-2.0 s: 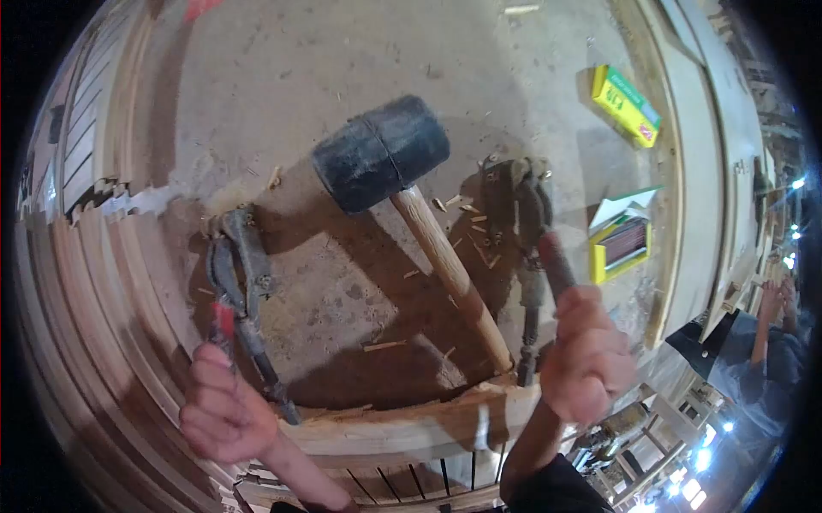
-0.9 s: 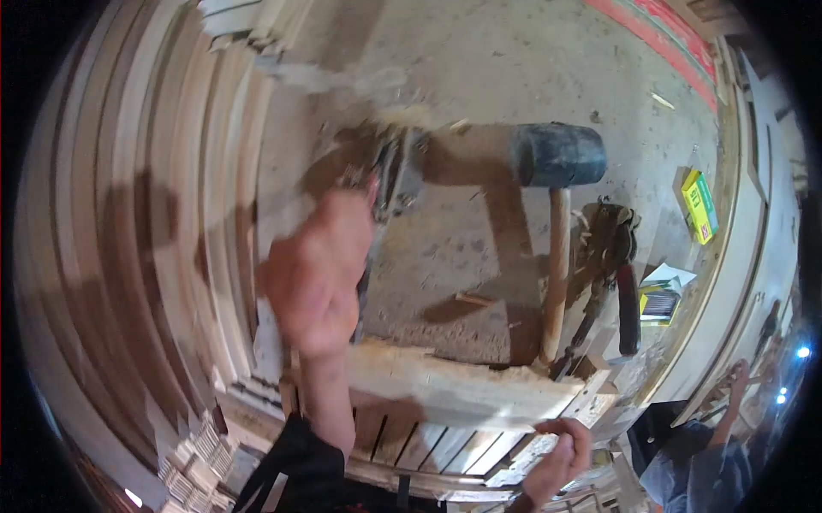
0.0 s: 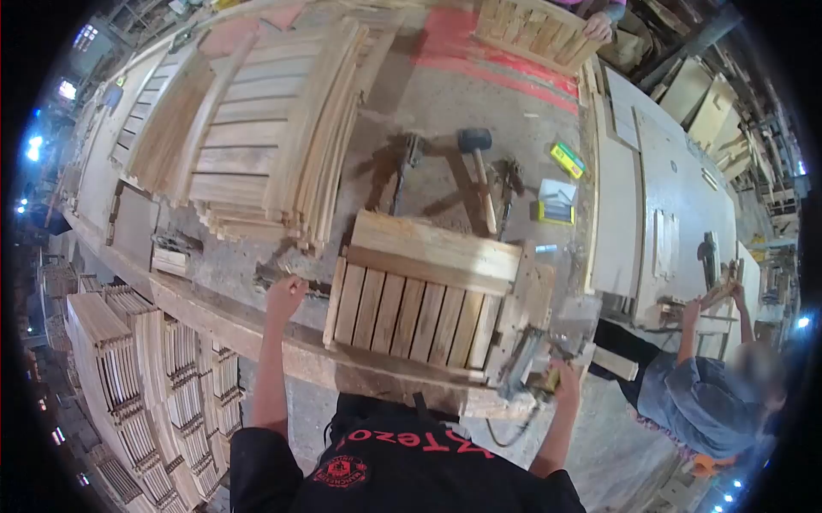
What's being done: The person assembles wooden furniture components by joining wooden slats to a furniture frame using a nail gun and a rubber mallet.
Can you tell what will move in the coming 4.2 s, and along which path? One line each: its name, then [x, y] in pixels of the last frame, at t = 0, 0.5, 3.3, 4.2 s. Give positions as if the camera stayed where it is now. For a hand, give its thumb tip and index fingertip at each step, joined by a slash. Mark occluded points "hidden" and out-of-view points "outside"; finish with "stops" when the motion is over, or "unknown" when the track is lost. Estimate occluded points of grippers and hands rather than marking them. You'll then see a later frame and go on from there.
pneumatic nail gun: [537, 368] [510, 323] [502, 319] [515, 321]
left hand: [305, 284]/[299, 287] [297, 272]/[293, 276] [538, 194]/[536, 195] [291, 284]/[290, 283]
right hand: [554, 358]/[555, 356] [508, 314]/[508, 321] [491, 330]/[492, 342] [513, 315]/[511, 321]

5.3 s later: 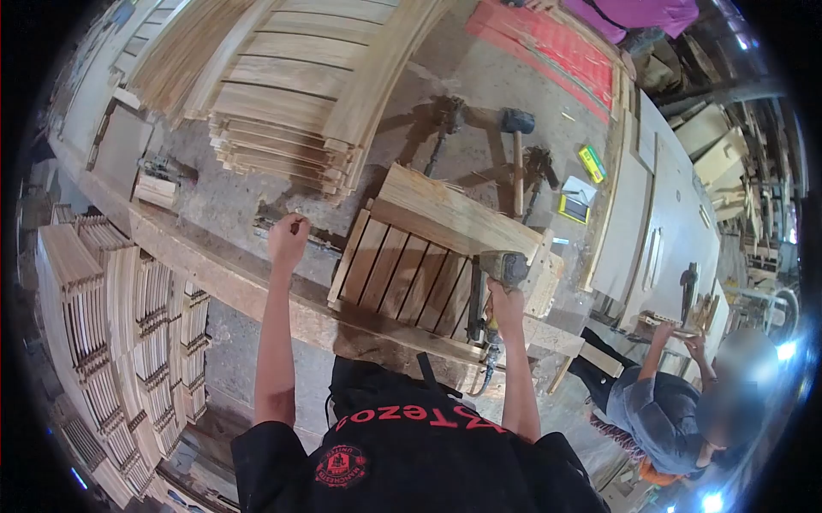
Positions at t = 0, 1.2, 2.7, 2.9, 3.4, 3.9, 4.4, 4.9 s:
pneumatic nail gun: [496, 282] [397, 233] [394, 352] [407, 358] [458, 373] [451, 369] [480, 376] [487, 378]
right hand: [490, 282]/[489, 287] [390, 233]/[396, 241] [392, 371]/[404, 351] [406, 379]/[420, 357] [456, 392]/[471, 373] [448, 391]/[462, 371] [476, 397]/[488, 377] [482, 392]/[493, 377]

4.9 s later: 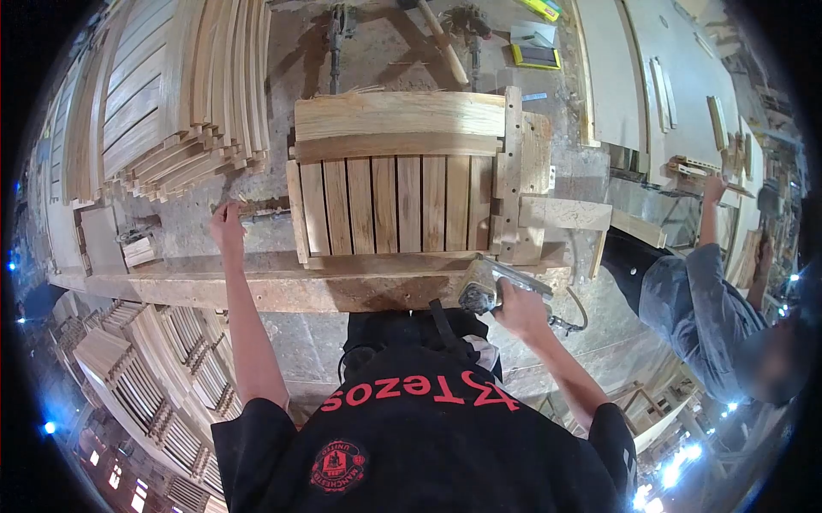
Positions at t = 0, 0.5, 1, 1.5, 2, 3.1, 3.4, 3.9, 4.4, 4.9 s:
pneumatic nail gun: [496, 287] [538, 262] [559, 240] stops
slatted wooden panel: [396, 204] [396, 204] [396, 204] [396, 204] [396, 204] [395, 198] [398, 186] [373, 218] [63, 206] hidden
metal toggle clamp: [247, 212] [247, 211] [199, 228] stops
left hand: [234, 203]/[242, 204] [240, 206]/[243, 209] [319, 116]/[339, 134] outside outside [320, 238]/[296, 224] [325, 218]/[297, 215] [239, 290]/[264, 288] [79, 321]/[81, 289] unknown
right hand: [495, 306]/[502, 284] [531, 283]/[538, 270] [516, 124]/[501, 133] [482, 22]/[479, 34] [425, 199]/[426, 201] [469, 223]/[489, 207] [461, 208]/[488, 193] [487, 218]/[490, 206] unknown

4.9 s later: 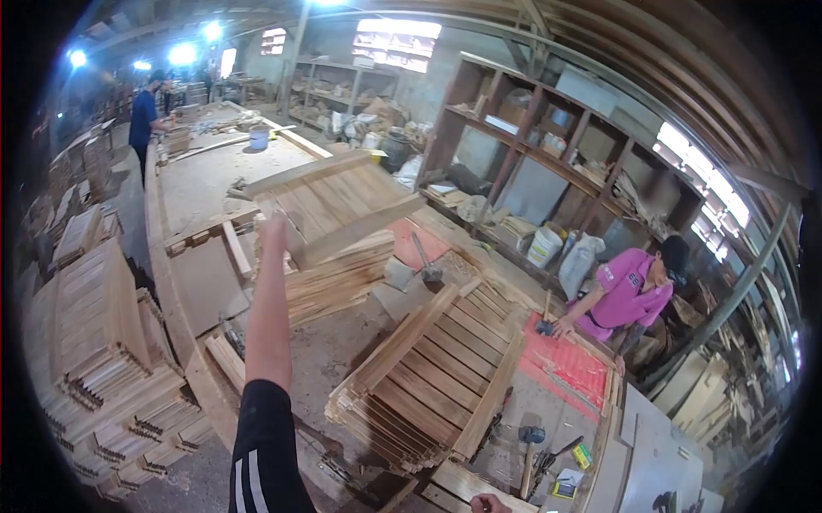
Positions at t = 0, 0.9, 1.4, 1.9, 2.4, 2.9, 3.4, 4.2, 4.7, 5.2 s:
slatted wooden panel: [337, 203] [332, 229] [330, 230] [325, 232] stops
slatted wooden panel: [437, 372] [437, 372] [437, 372] [437, 372] [437, 372] [456, 384] [469, 492] outside stops
left hand: [278, 215]/[266, 228] [306, 270]/[302, 250] [298, 265]/[291, 246] [296, 274]/[288, 252] [293, 272]/[285, 249] [390, 470]/[397, 471] [385, 493]/[390, 484] [415, 497]/[394, 501] outside outside
right hand: [473, 500]/[477, 496] [463, 505]/[464, 505] [458, 503]/[459, 501] [459, 498]/[457, 497] [495, 467]/[485, 470] [485, 422]/[494, 432] outside outside outside outside

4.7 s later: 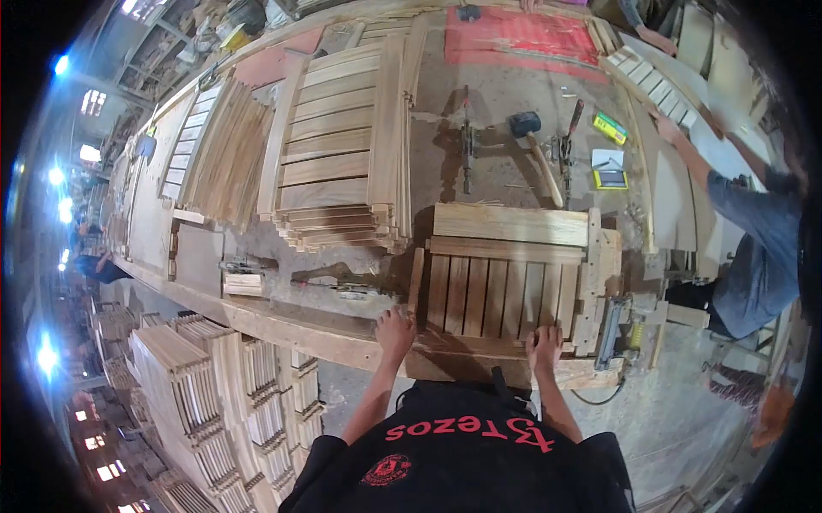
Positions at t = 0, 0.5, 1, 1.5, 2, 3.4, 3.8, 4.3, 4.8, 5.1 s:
metal toggle clamp: [347, 285] [347, 285] [335, 286] [368, 282] [374, 278] [346, 292] [333, 299] [329, 305] [335, 285] [350, 274]
left hand: [415, 317]/[403, 312] [418, 315]/[414, 315] [279, 272]/[296, 275] [362, 294]/[353, 304] [387, 289]/[383, 296] [391, 282]/[380, 270] [365, 284]/[361, 276] [356, 288]/[352, 282] [378, 280]/[376, 289] [377, 278]/[374, 286]
right hand: [533, 334]/[539, 332] [534, 333]/[540, 333] [536, 333]/[542, 329] [535, 332]/[540, 329] [537, 328]/[542, 328] [355, 286]/[358, 277] [333, 290]/[339, 288] [315, 293]/[329, 287] [447, 290]/[450, 288] [548, 195]/[552, 193]

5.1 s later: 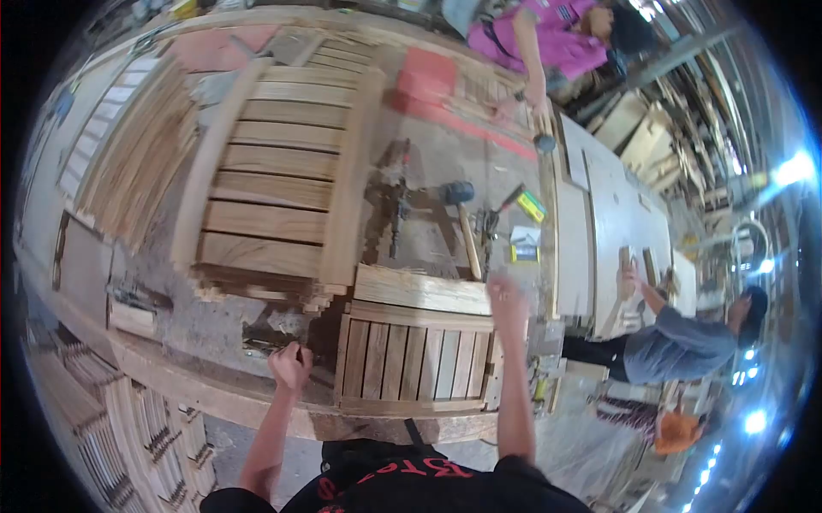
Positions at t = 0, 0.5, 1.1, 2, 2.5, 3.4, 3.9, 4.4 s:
pneumatic nail gun: [539, 382] [539, 382] [539, 382] [539, 382] [539, 382] [531, 377] [508, 356] [505, 354]
metal toggle clamp: [276, 344] hidden hidden hidden hidden [292, 350] stops
left hand: [303, 347]/[299, 355] [424, 191]/[420, 193] [429, 153]/[418, 173] [420, 190]/[416, 201] [415, 216]/[412, 222] [304, 347]/[300, 348] [298, 341]/[298, 342] [296, 341]/[296, 340]
right hand: [494, 284]/[496, 281] [517, 194]/[512, 209] [511, 198]/[509, 214] [510, 231]/[506, 244] [504, 235]/[498, 238] [535, 368]/[532, 373] [504, 352]/[503, 355] [499, 352]/[498, 357]

